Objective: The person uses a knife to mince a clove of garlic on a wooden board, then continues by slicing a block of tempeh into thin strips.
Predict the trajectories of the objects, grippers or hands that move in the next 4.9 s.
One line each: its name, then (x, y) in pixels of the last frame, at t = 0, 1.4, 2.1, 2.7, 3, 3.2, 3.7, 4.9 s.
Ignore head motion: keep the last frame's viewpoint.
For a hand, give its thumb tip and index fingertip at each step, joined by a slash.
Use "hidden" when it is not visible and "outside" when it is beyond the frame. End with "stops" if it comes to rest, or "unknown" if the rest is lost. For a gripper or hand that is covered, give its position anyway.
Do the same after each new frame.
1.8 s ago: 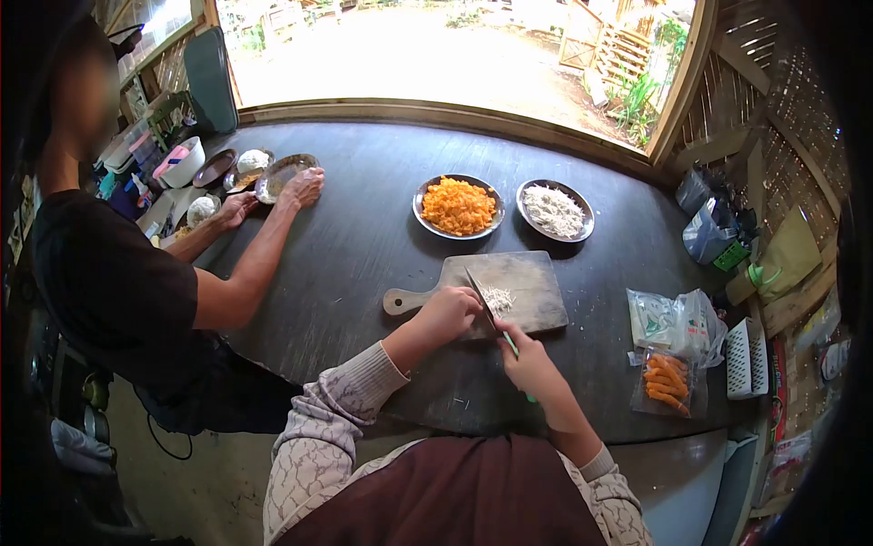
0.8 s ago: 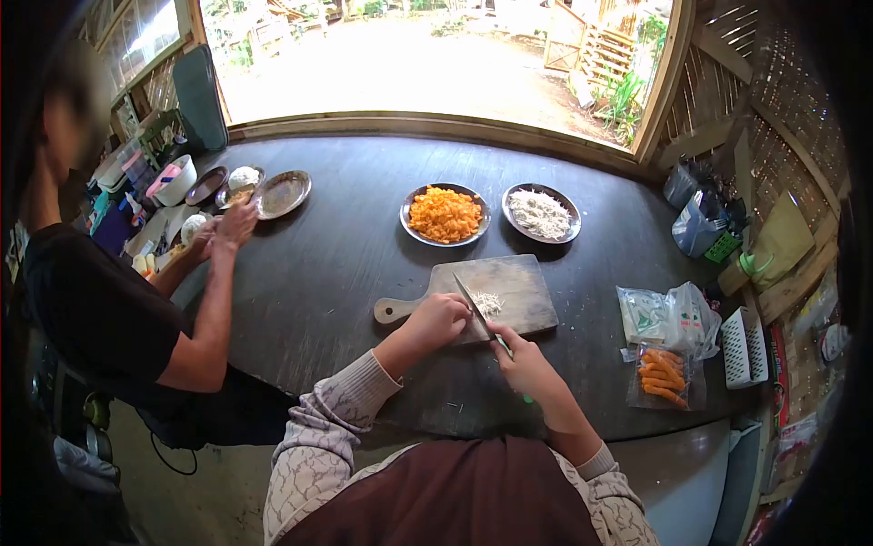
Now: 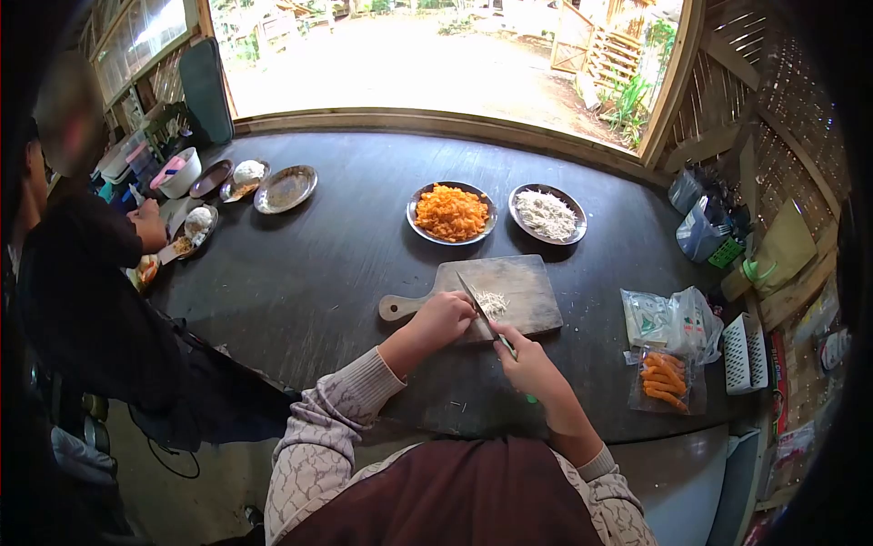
green-handled kitchen knife: (490, 324) (489, 324) (486, 322) (487, 322) (484, 318) (488, 323) (481, 317) (521, 312)
right hand: (497, 343)/(493, 324) (502, 347)/(496, 325) (498, 343)/(493, 323) (496, 343)/(491, 325) (493, 335)/(488, 314) (498, 341)/(493, 319) (492, 336)/(487, 315) (537, 334)/(528, 313)

